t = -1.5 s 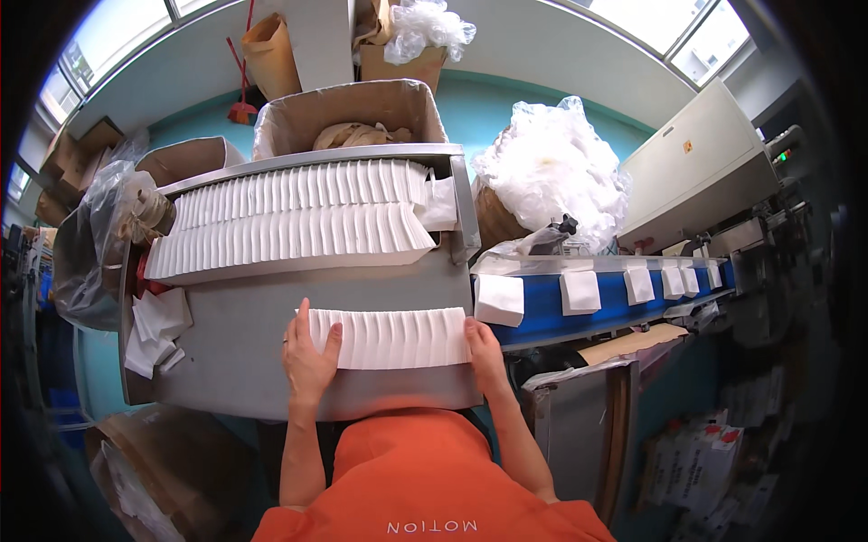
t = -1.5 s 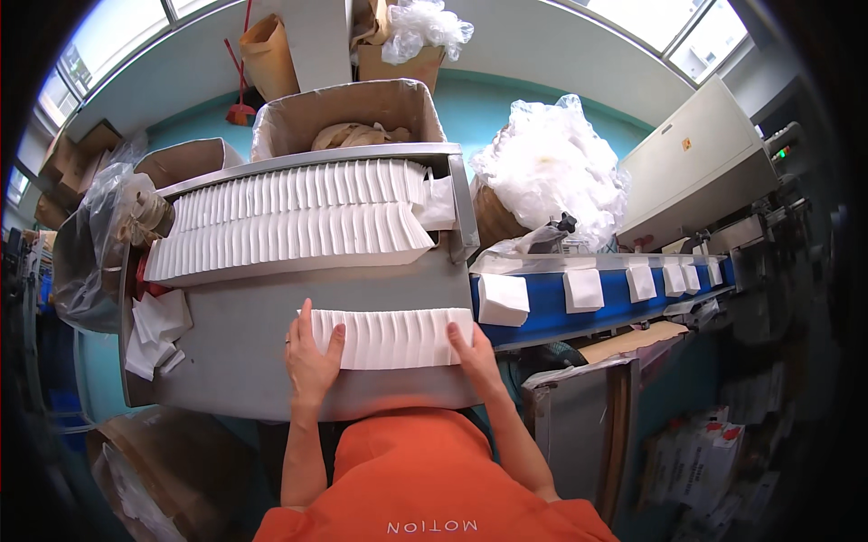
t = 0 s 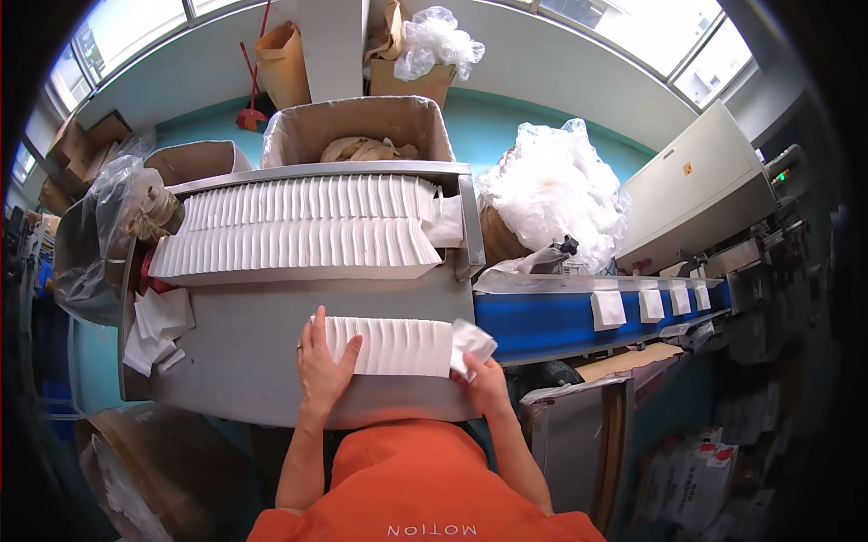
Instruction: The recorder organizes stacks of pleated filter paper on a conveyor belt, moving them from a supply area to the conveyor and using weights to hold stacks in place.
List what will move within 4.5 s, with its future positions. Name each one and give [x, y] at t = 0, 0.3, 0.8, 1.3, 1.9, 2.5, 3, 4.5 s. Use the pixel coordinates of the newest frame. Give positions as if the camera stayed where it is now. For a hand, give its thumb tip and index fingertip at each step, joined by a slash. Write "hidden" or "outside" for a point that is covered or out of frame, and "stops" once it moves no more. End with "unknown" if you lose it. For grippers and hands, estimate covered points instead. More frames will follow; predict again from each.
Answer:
first row of folded white paper: [388, 347] [399, 346] [411, 347] [406, 349] [405, 351] [413, 350] [410, 349] [414, 356]
small white paper bundle: [472, 346] [644, 303] [644, 303] [644, 303] [644, 303] hidden hidden hidden
small white paper bundle: hidden hidden hidden [494, 315] [556, 312] [556, 312] [556, 312] hidden
small white paper bundle: hidden hidden hidden hidden [492, 316] [572, 310] [572, 310] hidden
small white paper bundle: hidden hidden hidden hidden hidden [493, 318] [568, 315] hidden
left hand: [359, 340]/[319, 309] [380, 349]/[337, 312] [350, 331]/[329, 309] [348, 329]/[345, 319] [394, 352]/[344, 313] [412, 360]/[364, 314] [413, 359]/[378, 313] [432, 376]/[404, 324]
right hand: [467, 352]/[460, 350] [445, 343]/[444, 338] [467, 337]/[464, 336] [483, 336]/[473, 338] [477, 337]/[468, 339] [472, 341]/[463, 343] [459, 358]/[451, 356] [449, 358]/[439, 354]

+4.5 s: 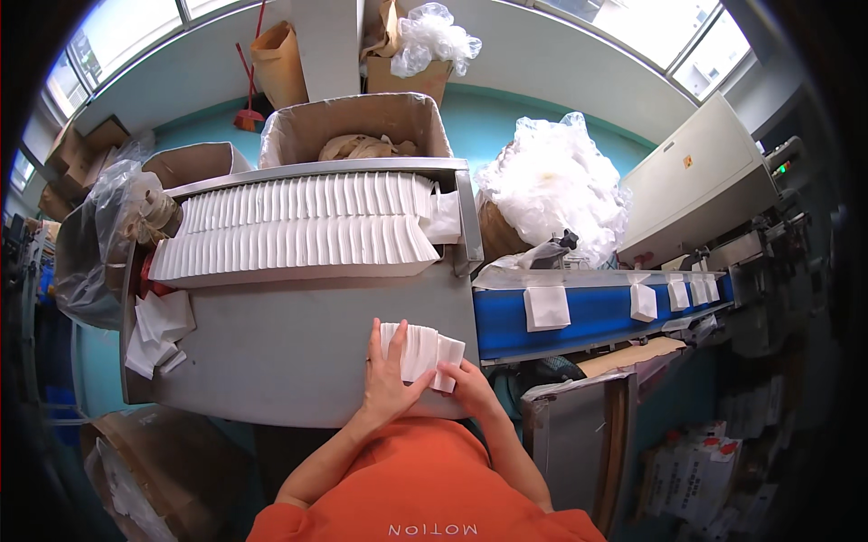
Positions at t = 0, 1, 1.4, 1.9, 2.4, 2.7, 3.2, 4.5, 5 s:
first row of folded white paper: [414, 354] [425, 353] [424, 352] [423, 362] [437, 359] [489, 312] hidden hidden hidden
small white paper bundle: hidden hidden [487, 319] [542, 311] [542, 311] [542, 311] hidden hidden hidden
small white paper bundle: hidden hidden hidden [446, 365] [504, 309] [504, 309] hidden hidden hidden
left hand: [432, 374]/[402, 322] [434, 374]/[402, 329] [430, 368]/[402, 331] [437, 383]/[405, 335] [441, 389]/[425, 350] [436, 396]/[424, 363] [420, 479]/[420, 474] [588, 536]/[594, 523] [585, 536]/[587, 521]
right hand: [449, 355]/[439, 351] [437, 344]/[432, 344] [472, 343]/[462, 343] [443, 362]/[431, 360] [465, 344]/[456, 345] [496, 335]/[492, 335] [437, 419]/[439, 414] outside outside

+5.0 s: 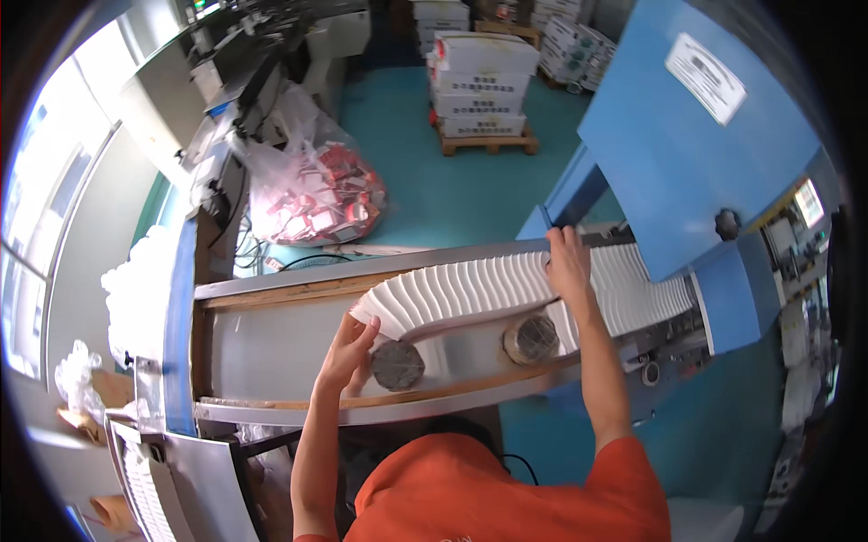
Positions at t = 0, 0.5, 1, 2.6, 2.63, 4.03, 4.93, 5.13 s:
second row of folded white paper: [458, 291] [327, 309] [332, 295] [215, 508] stops
left hand: [376, 321]/[373, 308] [232, 328]/[248, 322] [232, 286]/[251, 289] outside outside outside [211, 541]/outside [210, 541]/outside
right hand: [553, 262]/[555, 242] [402, 297]/[414, 289] [416, 282]/[427, 269] [189, 444]/[200, 440] [190, 452]/[200, 444] [202, 461]/[211, 463] [196, 460]/[207, 454] [204, 467]/[212, 465]

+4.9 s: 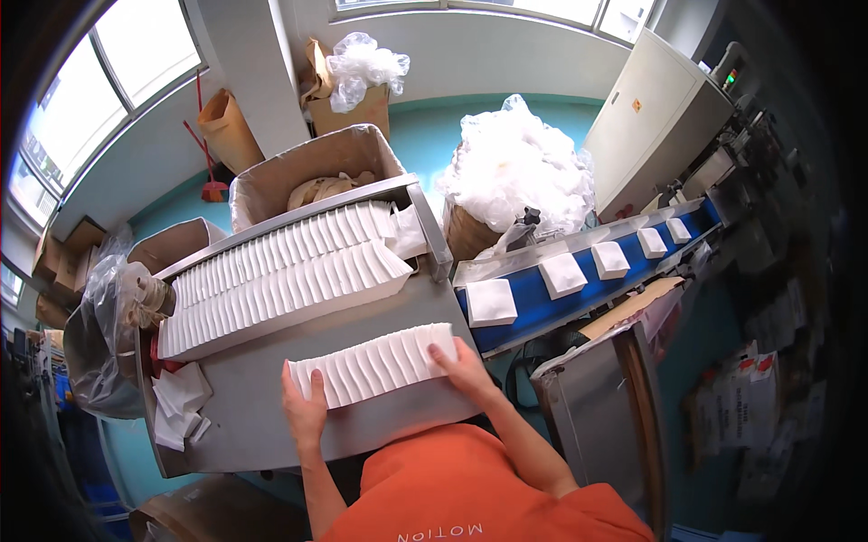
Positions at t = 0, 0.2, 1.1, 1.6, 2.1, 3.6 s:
second row of folded white paper: [373, 364] [367, 365] [376, 368] [371, 370] [374, 370] [392, 361]
small white paper bundle: hidden hidden [463, 319] [532, 287] [532, 287] hidden
small white paper bundle: hidden hidden hidden [457, 340] [537, 287] hidden
left hand: [314, 372]/[285, 363] [310, 369]/[283, 362] [327, 368]/[296, 356] [333, 370]/[297, 358] [351, 374]/[302, 355] [388, 377]/[329, 348]
right hand: [439, 343]/[440, 343] [433, 355]/[428, 353] [459, 343]/[451, 345] [457, 352]/[450, 351] [446, 363]/[440, 361] [426, 352]/[429, 349]

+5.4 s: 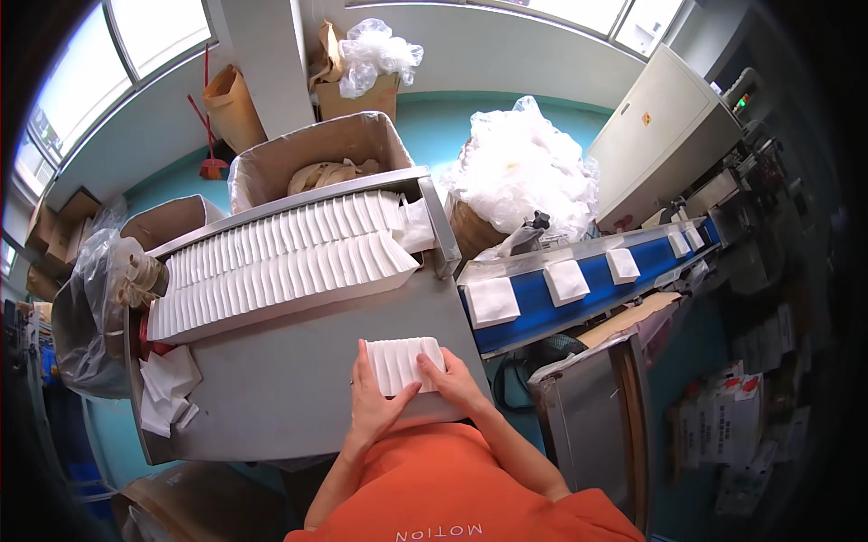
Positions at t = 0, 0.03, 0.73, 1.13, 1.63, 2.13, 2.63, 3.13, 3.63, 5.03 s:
second row of folded white paper: [403, 364] [401, 364] [398, 365] [414, 365] [421, 362] [411, 361] [407, 369] [409, 358] [503, 300] hidden
small white paper bundle: hidden hidden hidden hidden hidden [474, 316] [550, 292] [550, 292] hidden hidden
small white paper bundle: hidden hidden hidden hidden hidden hidden [453, 340] [548, 290] [548, 290] hidden
left hand: [413, 385]/[358, 341] [414, 385]/[359, 341] [410, 381]/[354, 340] [424, 386]/[381, 344] [417, 379]/[389, 347] [418, 378]/[387, 346] [431, 392]/[397, 352] [408, 372]/[399, 358] [402, 364]/[399, 357] [618, 541]/[631, 530]
right hand: [426, 356]/[424, 353] [424, 358]/[420, 354] [431, 363]/[419, 361] [423, 359]/[426, 353] [441, 346]/[434, 351] [466, 334]/[451, 342] [457, 354]/[452, 350] [427, 365]/[417, 341] [500, 331]/[521, 330] outside

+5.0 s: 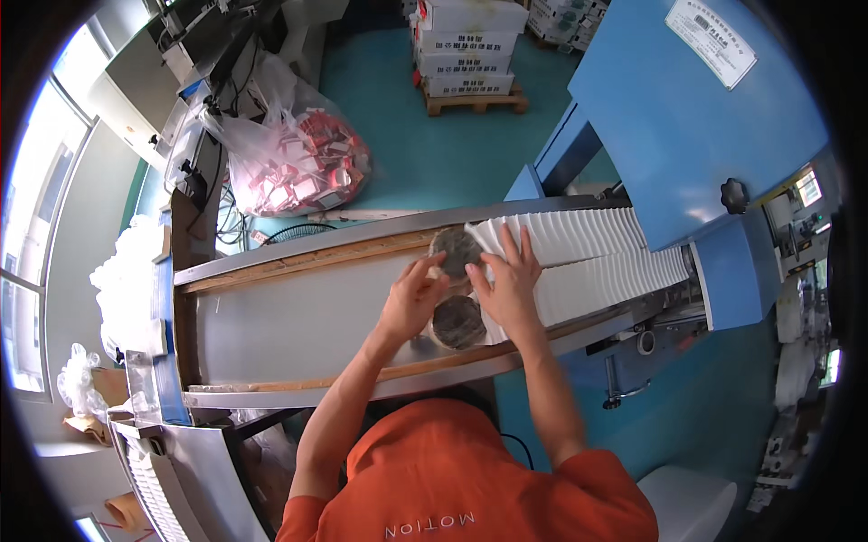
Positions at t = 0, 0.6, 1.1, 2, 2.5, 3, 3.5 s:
third row of folded white paper: [576, 290] [576, 290] [560, 291] [179, 414] [201, 539] [186, 521] [213, 504]
tape-wrapped cylindrical weight: [456, 253] [474, 254] stops
tape-wrapped cylindrical weight: [458, 322] [458, 322] [458, 322] [458, 322] [458, 322] [458, 322] [439, 304]
left hand: [446, 284]/[440, 256] [406, 311]/[413, 312] [456, 326]/[446, 305] [219, 375]/[206, 356] outside [250, 518]/[252, 513] [247, 511]/[244, 504]
right hand: [473, 269]/[485, 258] [507, 318]/[522, 293] [622, 280]/[631, 278] [322, 363]/[346, 319] [222, 478]/[205, 453] [205, 463]/[194, 460] [422, 306]/[447, 271]

